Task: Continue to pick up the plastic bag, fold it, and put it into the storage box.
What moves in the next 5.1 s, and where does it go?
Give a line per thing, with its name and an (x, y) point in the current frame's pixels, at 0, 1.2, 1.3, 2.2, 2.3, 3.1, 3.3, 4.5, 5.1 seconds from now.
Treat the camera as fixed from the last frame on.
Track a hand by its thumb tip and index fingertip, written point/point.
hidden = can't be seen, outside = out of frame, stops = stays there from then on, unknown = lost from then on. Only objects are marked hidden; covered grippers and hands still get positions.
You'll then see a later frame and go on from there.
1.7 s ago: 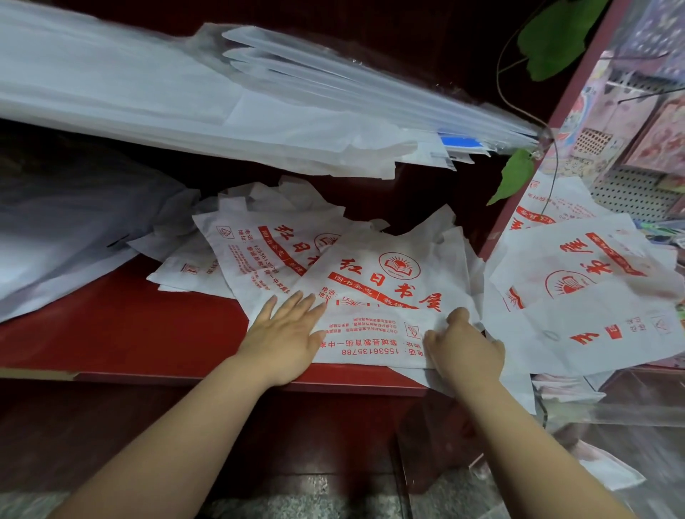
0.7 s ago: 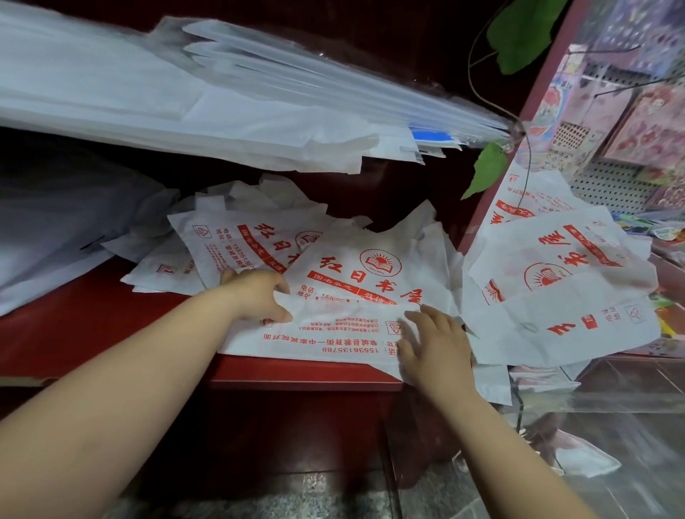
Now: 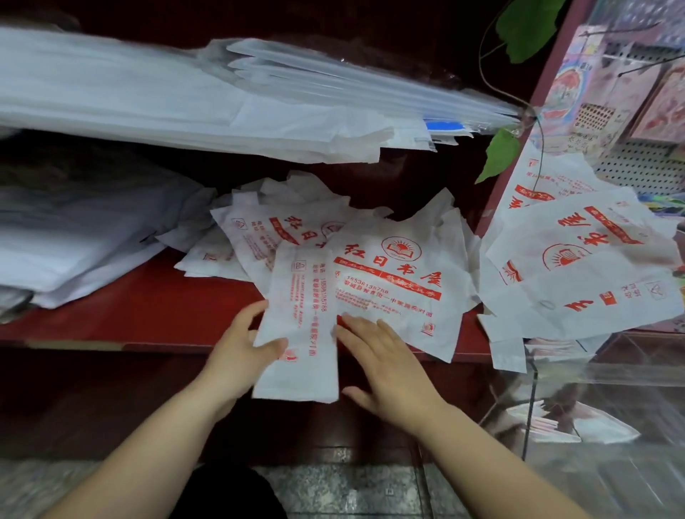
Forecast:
white plastic bag with red print: (301, 321) (312, 302) (309, 303) (318, 304) (318, 297) (415, 386) (423, 397) (444, 385) (471, 411)
left hand: (287, 338)/(276, 300) (304, 325)/(280, 304) (301, 321)/(285, 304) (301, 333)/(310, 327) (301, 331)/(300, 310) (406, 362)/(401, 355) (417, 371)/(412, 360) (417, 383)/(432, 371) (446, 431)/(471, 431)
right hand: (347, 405)/(338, 330) (333, 289)/(346, 303) (330, 289)/(340, 303) (321, 279)/(329, 285) (325, 275)/(324, 281) (414, 312)/(402, 286) (413, 316)/(395, 308) (477, 417)/(469, 422) (497, 393)/(497, 408)

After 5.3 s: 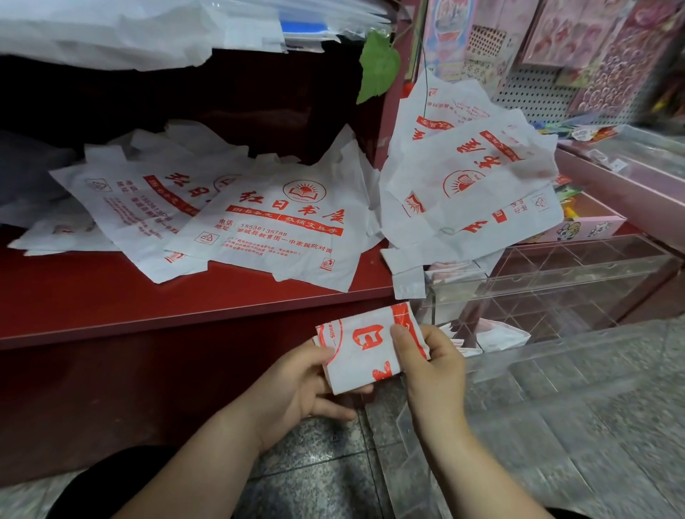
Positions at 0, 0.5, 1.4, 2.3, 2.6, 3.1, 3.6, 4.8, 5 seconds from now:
white plastic bag with red print: (368, 346) (363, 369) (456, 311) (507, 328) (515, 330) (521, 337) (504, 336) stops
white plastic bag with red print: (291, 215) (291, 215) (291, 215) (291, 215) (291, 215) (291, 215) (291, 215) (287, 266) (287, 277)
left hand: (359, 357)/(364, 338) (351, 359)/(356, 365) (435, 290)/(448, 297) (481, 314)/(483, 303) (508, 325)/(500, 317) (519, 334)/(518, 321) (277, 307)/(269, 307) (208, 294)/(216, 297) (204, 317)/(204, 310)
right hand: (391, 325)/(392, 340) (367, 341)/(365, 343) (513, 328)/(505, 315) (535, 346)/(536, 340) (543, 344)/(542, 334) (553, 332)/(538, 311) (499, 304)/(496, 296) (323, 367)/(325, 350) (354, 271)/(363, 268)

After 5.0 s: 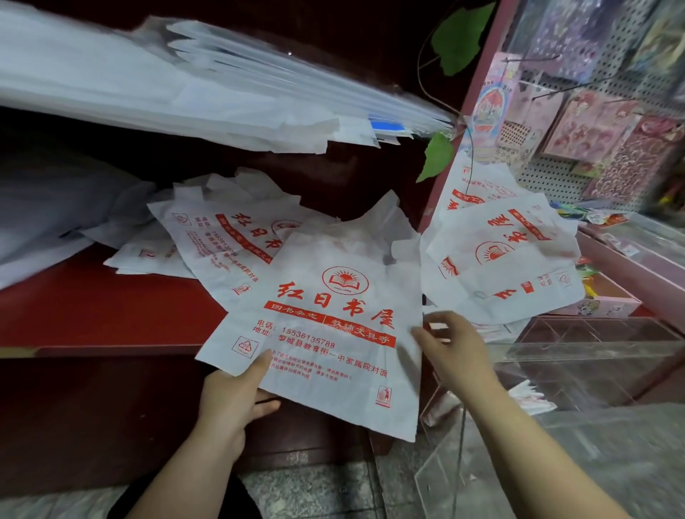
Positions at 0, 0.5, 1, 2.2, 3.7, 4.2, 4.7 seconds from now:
white plastic bag with red print: (332, 319) (325, 329) (335, 373) (387, 367) (364, 368) (347, 341) (296, 337)
left hand: (271, 349)/(269, 342) (236, 366)/(247, 359) (268, 316)/(271, 341) (303, 353)/(322, 356) (295, 293)/(294, 309) (291, 267)/(280, 275) (247, 247)/(238, 257)
right hand: (404, 323)/(410, 321) (408, 339)/(406, 325) (424, 373)/(408, 371) (500, 398)/(462, 366) (471, 313)/(489, 350) (451, 278)/(460, 312) (299, 277)/(306, 247)

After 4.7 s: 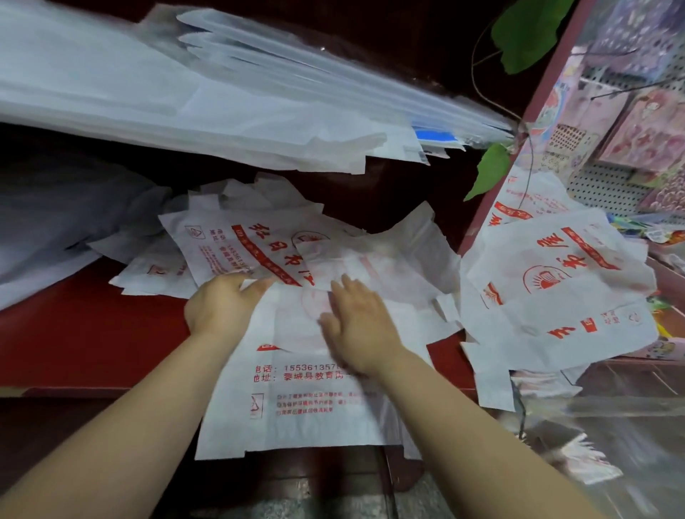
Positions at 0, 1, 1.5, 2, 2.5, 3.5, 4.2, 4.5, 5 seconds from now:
white plastic bag with red print: (316, 364) (328, 379) (341, 375) (347, 347) (344, 348) (362, 355) (355, 356) (352, 353) (308, 341)
left hand: (266, 268)/(256, 277) (280, 457)/(300, 353) (215, 467)/(246, 376) (239, 368)/(259, 364) (239, 316)/(236, 350) (328, 340)/(326, 301) (349, 359)/(322, 304) (297, 391)/(308, 317) (231, 395)/(235, 395)
right hand: (323, 306)/(331, 270) (429, 452)/(407, 378) (458, 433)/(431, 379) (438, 375)/(435, 394) (440, 342)/(464, 372) (443, 344)/(447, 363) (378, 403)/(382, 329) (424, 381)/(415, 380) (390, 320)/(370, 277)

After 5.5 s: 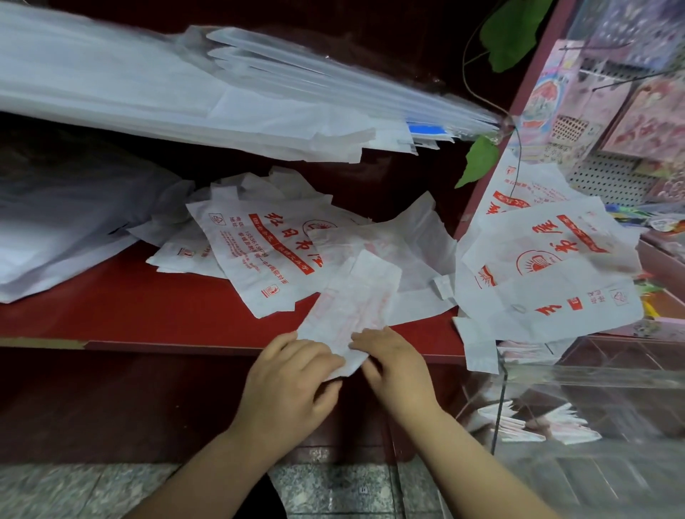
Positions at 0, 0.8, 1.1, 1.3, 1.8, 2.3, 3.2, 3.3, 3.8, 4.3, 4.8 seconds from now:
white plastic bag with red print: (348, 310) (350, 310) (345, 313) (347, 311) (345, 320) (353, 324) (358, 324) (358, 324) (356, 337) (384, 347) (515, 401)
left hand: (335, 385)/(338, 373) (330, 320)/(319, 304) (336, 324)/(319, 299) (356, 351)/(347, 321) (331, 350)/(341, 342) (338, 337)/(322, 305) (335, 328)/(335, 312) (343, 318)/(340, 312) (352, 374)/(354, 333) (390, 340)/(381, 340) (503, 376)/(511, 383)
right hand: (356, 355)/(345, 350) (382, 305)/(400, 319) (374, 310)/(391, 315) (368, 308)/(386, 316) (349, 368)/(352, 322) (375, 330)/(386, 348) (401, 308)/(390, 295) (396, 309)/(387, 295) (352, 356)/(353, 318) (401, 354)/(386, 349) (542, 410)/(547, 426)

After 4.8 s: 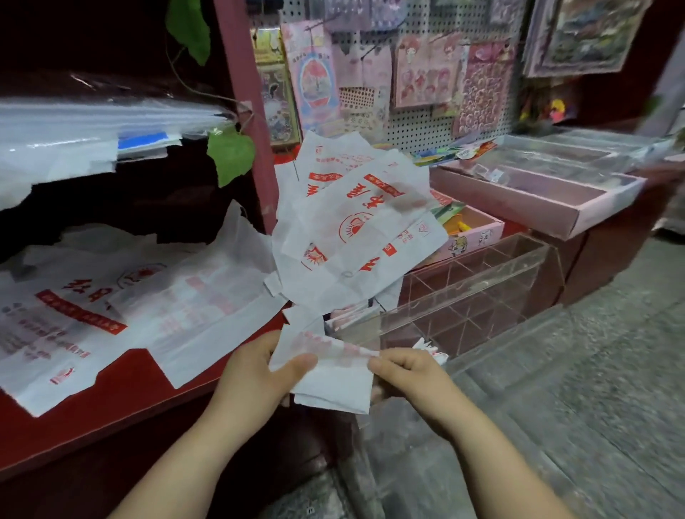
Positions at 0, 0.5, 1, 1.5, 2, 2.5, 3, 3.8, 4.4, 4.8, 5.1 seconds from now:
white plastic bag with red print: (326, 370) (447, 318) (471, 335) (471, 347) (458, 339) stops
white plastic bag with red print: (203, 305) (203, 305) (203, 305) (203, 305) (203, 305) (203, 305) (169, 325) (206, 371) (217, 388) (218, 366) (200, 349)
left hand: (310, 352)/(311, 357) (439, 302)/(443, 305) (468, 338)/(461, 329) (470, 353)/(466, 318) (323, 396)/(330, 386) (156, 428)/(158, 402) (43, 403)/(88, 387) (94, 474)/(119, 458) (104, 368)/(101, 356) (74, 367)/(73, 372) outside
right hand: (364, 364)/(360, 380) (497, 347)/(503, 329) (493, 354)/(496, 340) (494, 353)/(497, 338) (474, 322)/(467, 312) (182, 390)/(180, 343) (184, 402)/(153, 395) (263, 353)/(260, 368) (266, 357)/(287, 385) (280, 351)/(273, 363) (282, 331)/(263, 335)

